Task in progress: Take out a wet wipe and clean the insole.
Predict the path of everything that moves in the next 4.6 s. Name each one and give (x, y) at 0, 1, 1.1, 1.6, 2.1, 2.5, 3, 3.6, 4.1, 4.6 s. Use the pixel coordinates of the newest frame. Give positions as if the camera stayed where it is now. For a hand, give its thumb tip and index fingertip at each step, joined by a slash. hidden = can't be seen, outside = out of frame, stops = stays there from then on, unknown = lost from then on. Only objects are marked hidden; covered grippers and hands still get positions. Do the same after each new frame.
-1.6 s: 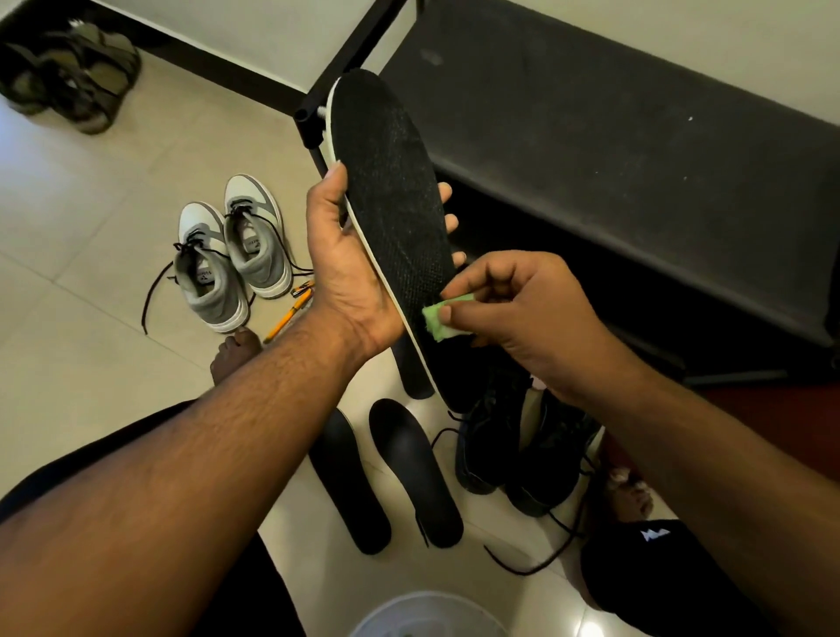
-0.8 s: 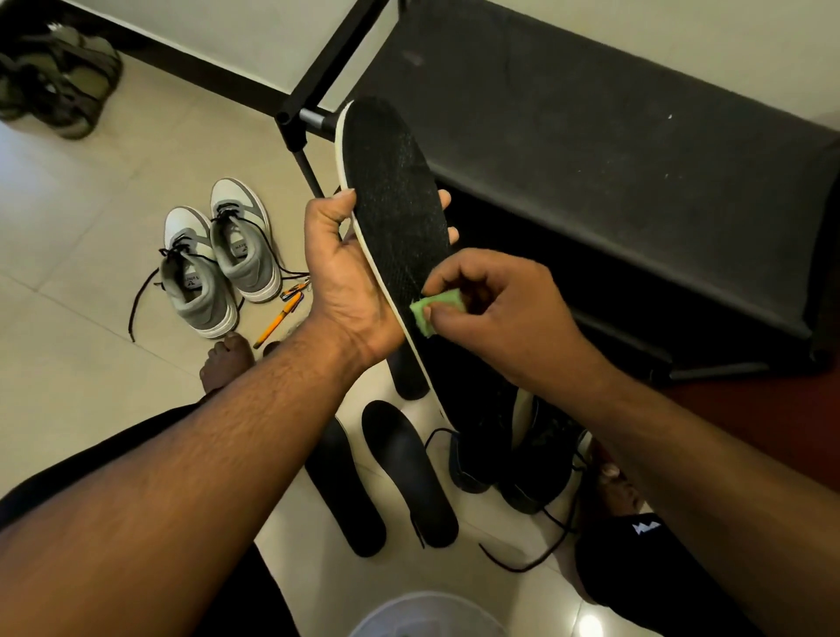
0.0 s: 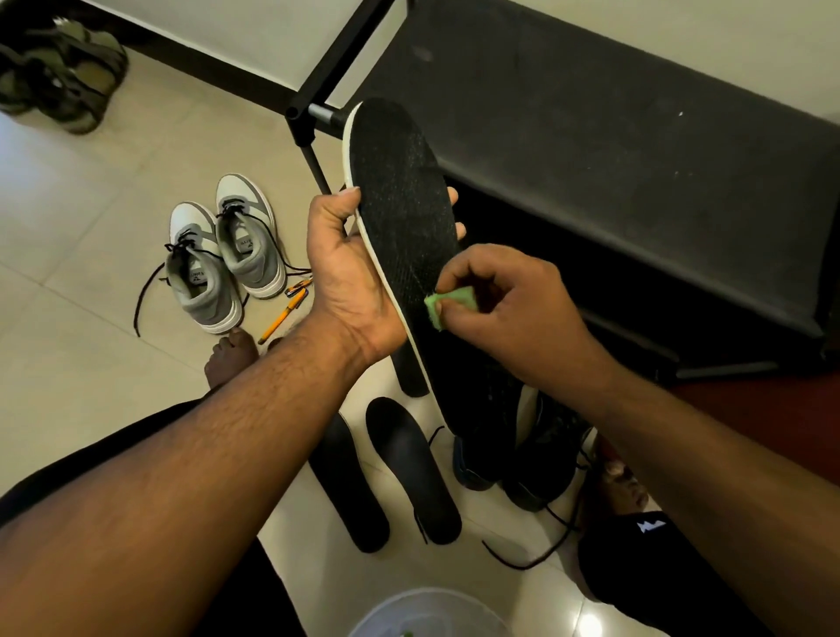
black insole with white edge: (415, 263) (411, 272) (413, 275) (402, 267) (436, 286) (435, 306) (414, 292) (441, 336) (425, 347) (453, 323)
small green wet wipe: (449, 305) (471, 292) (485, 285) (467, 278) (440, 316) (471, 292) (467, 287) (499, 267) (442, 322) (502, 264)
left hand: (363, 190)/(442, 191) (364, 183)/(448, 181) (364, 180)/(450, 177) (348, 175)/(434, 167) (387, 169)/(467, 208) (383, 179)/(471, 221) (354, 166)/(430, 184) (398, 192)/(477, 231) (390, 174)/(474, 222) (398, 190)/(486, 227)
right hand: (438, 306)/(439, 295) (462, 287)/(460, 284) (477, 283)/(471, 281) (457, 281)/(453, 258) (428, 316)/(414, 304) (459, 294)/(451, 286) (456, 284)/(450, 274) (491, 265)/(480, 262) (426, 317)/(416, 309) (494, 260)/(483, 253)

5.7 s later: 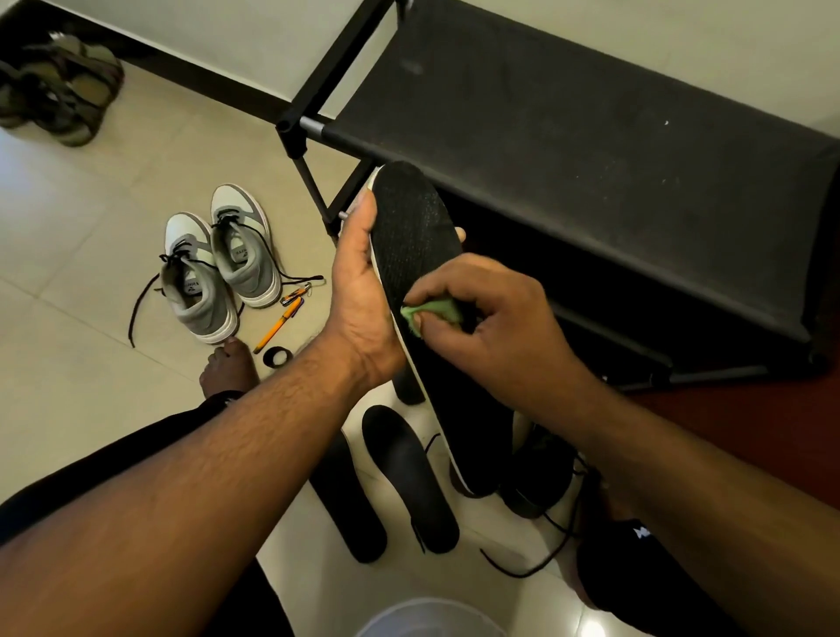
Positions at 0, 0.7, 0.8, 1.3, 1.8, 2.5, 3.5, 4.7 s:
black insole with white edge: (423, 341) (434, 331) (433, 336) (432, 328) (437, 328) (437, 329) (446, 323) (457, 347)
small green wet wipe: (429, 314) (458, 283) (441, 296) (467, 282) (470, 275) (459, 291) (491, 271) (498, 262)
left hand: (372, 194)/(456, 228) (380, 199)/(465, 235) (379, 198)/(467, 238) (375, 196)/(464, 232) (378, 197)/(465, 234) (375, 197)/(458, 232) (395, 201)/(466, 228) (400, 207)/(493, 246)
right hand: (422, 311)/(412, 296) (448, 285)/(441, 270) (432, 297)/(423, 284) (457, 283)/(446, 273) (460, 275)/(450, 261) (445, 294)/(437, 280) (478, 269)/(475, 254) (496, 263)/(479, 249)

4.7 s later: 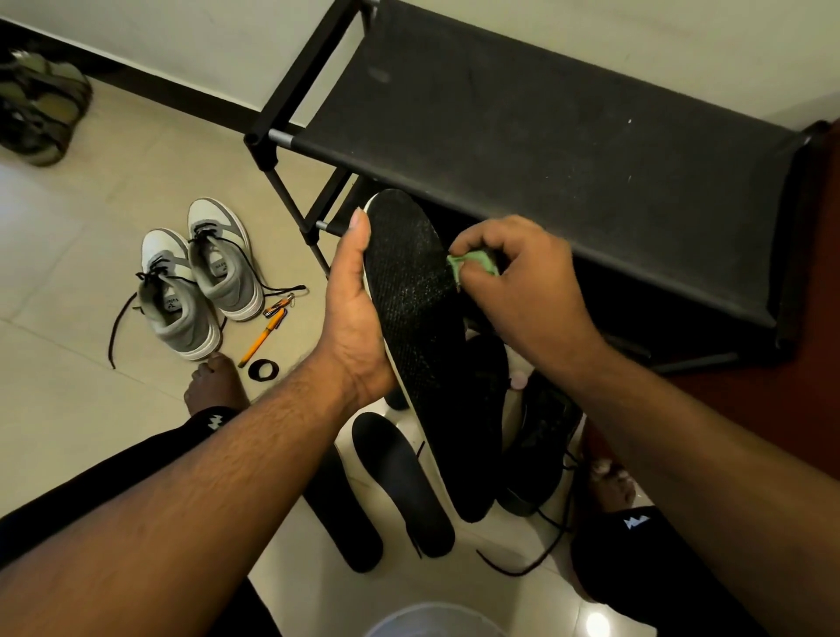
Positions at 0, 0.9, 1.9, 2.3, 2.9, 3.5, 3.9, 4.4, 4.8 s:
black insole with white edge: (433, 352) (429, 344) (426, 358) (426, 344) (421, 364) (424, 350) (436, 350) (436, 361) (436, 364)
small green wet wipe: (470, 265) (425, 285) (401, 317) (430, 289) (403, 299) (425, 274) (451, 257) (457, 243) (428, 256)
left hand: (369, 216)/(462, 250) (383, 221)/(465, 256) (360, 219)/(418, 222) (370, 218)/(421, 221) (357, 223)/(413, 227) (368, 221)/(420, 229) (381, 223)/(437, 231) (376, 220)/(438, 223) (383, 223)/(443, 224)
right hand: (469, 266)/(451, 253) (419, 287)/(411, 270) (394, 319)/(391, 297) (426, 293)/(430, 268) (396, 316)/(402, 275) (420, 280)/(438, 252) (444, 261)/(468, 238) (452, 249)/(480, 229) (431, 266)/(459, 242)

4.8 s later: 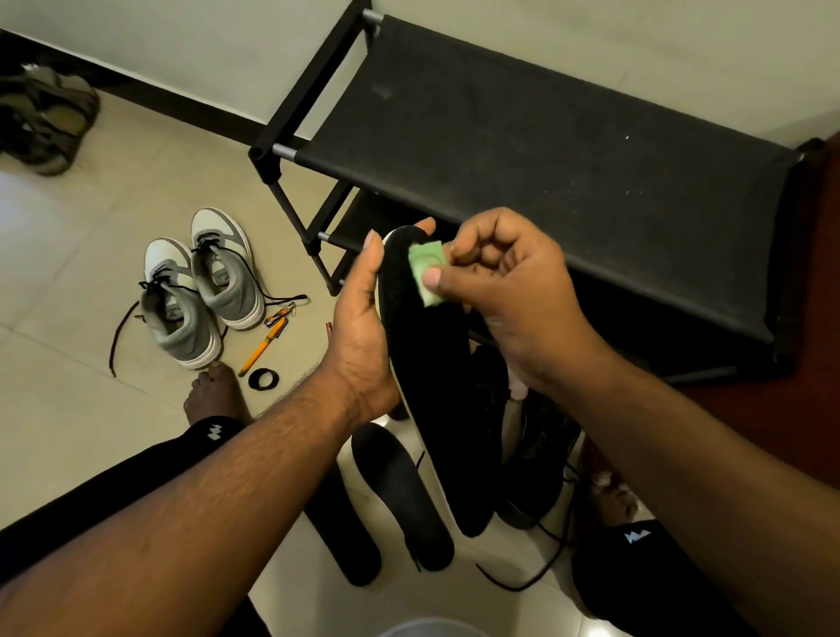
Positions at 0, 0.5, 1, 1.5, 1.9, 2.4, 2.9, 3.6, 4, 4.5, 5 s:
black insole with white edge: (436, 377) (439, 393) (443, 412) (434, 421) (438, 432) (430, 418) (430, 417) (424, 400) (399, 350) (340, 303) (299, 359)
small green wet wipe: (428, 271) (456, 245) (451, 241) (400, 388) (454, 252) (434, 270) (440, 277) (444, 287) (444, 308) (446, 371) (398, 399)
left hand: (384, 238)/(443, 238) (407, 250)/(455, 248) (400, 256)/(481, 286) (386, 249)/(458, 296) (415, 268)/(489, 310) (388, 244)/(482, 298) (404, 248)/(483, 298) (409, 240)/(476, 292) (330, 209)/(403, 230) (217, 182)/(320, 193) (212, 292)/(226, 294)
right hand: (431, 280)/(459, 257) (456, 259)/(473, 263) (453, 257)/(471, 250) (415, 389)/(421, 385) (474, 255)/(479, 256) (439, 288)/(451, 277) (439, 284)/(438, 267) (463, 289)/(449, 291) (445, 315)/(439, 309) (448, 375)/(437, 371) (408, 415)/(401, 402)

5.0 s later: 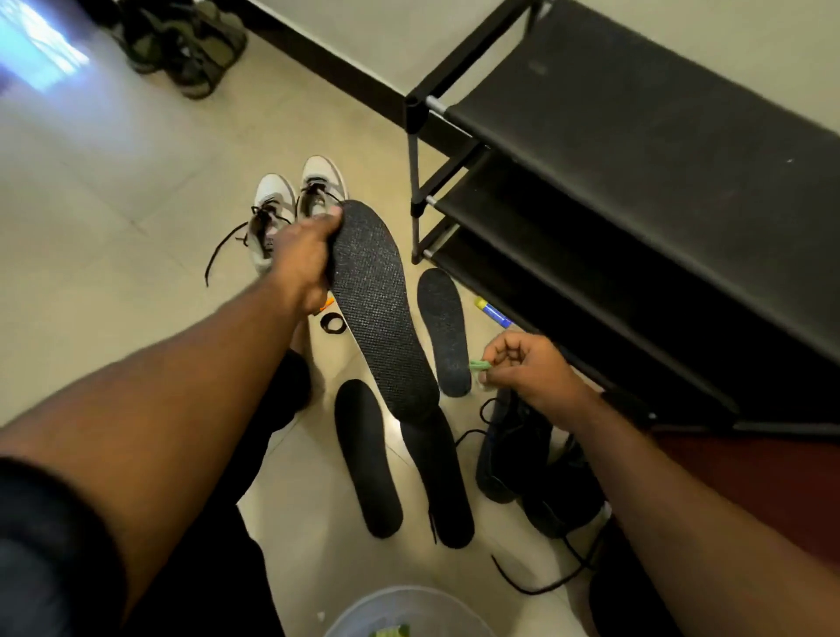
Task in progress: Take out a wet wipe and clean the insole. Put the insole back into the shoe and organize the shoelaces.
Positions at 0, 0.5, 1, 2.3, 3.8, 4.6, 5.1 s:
small green wet wipe: (479, 365) (445, 365) (660, 322) outside hidden hidden hidden
black insole: (367, 458) (367, 458) (367, 458) (367, 458) (367, 458) (383, 428) (397, 402)
black insole: (440, 475) (440, 475) (440, 475) (440, 475) (440, 475) (425, 450) (471, 424)
left hand: (330, 223)/(340, 229) (367, 259)/(370, 266) (489, 288)/(489, 285) outside (385, 552)/(377, 540) unknown
right hand: (483, 383)/(482, 369) (443, 370)/(448, 357) (652, 336)/(675, 311) outside (463, 549)/(464, 539) (442, 530)/(450, 523) (473, 507)/(493, 513)

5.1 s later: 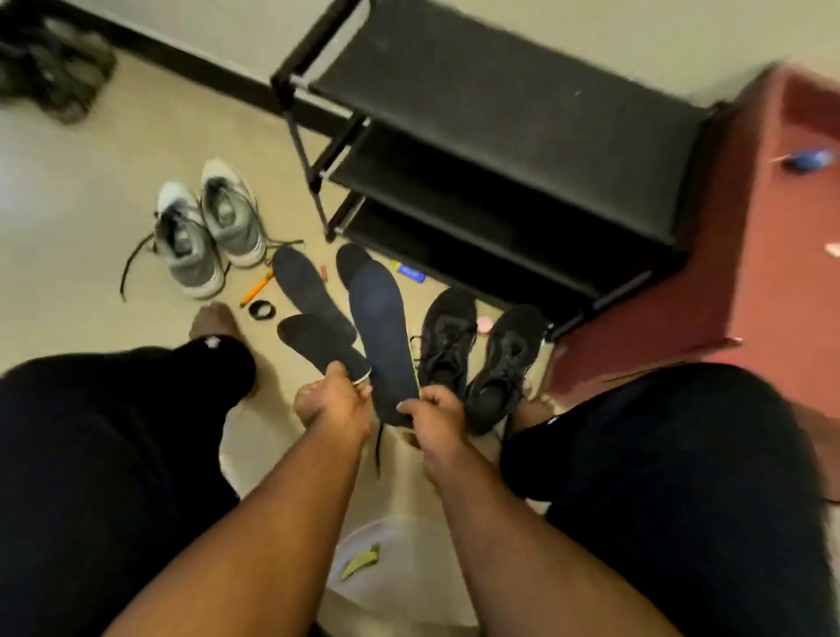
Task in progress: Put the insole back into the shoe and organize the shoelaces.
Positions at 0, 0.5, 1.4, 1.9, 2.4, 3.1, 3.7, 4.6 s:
black insole with white edge: (310, 292) (310, 292) (310, 292) (310, 292) (310, 292) (305, 286) (316, 290) (380, 171)
black insole: (323, 347) (461, 254) (528, 256) stops
black insole: (383, 341) (560, 291) (568, 267) stops
black insole: (350, 263) (350, 263) (350, 263) (350, 263) (350, 263) (362, 289) (373, 317) (446, 216)
left hand: (343, 368)/(337, 375) (451, 309)/(439, 298) (515, 266)/(504, 253) (459, 300)/(445, 287) (439, 304)/(433, 299) (351, 319)/(303, 320) (355, 338)/(301, 321) (393, 211)/(371, 174)
right hand: (399, 407)/(413, 404) (533, 333)/(550, 330) (556, 282)/(560, 284) (536, 288)/(532, 289) (475, 303)/(478, 296) (363, 344)/(396, 321) (371, 360)/(400, 353) (416, 226)/(462, 235)

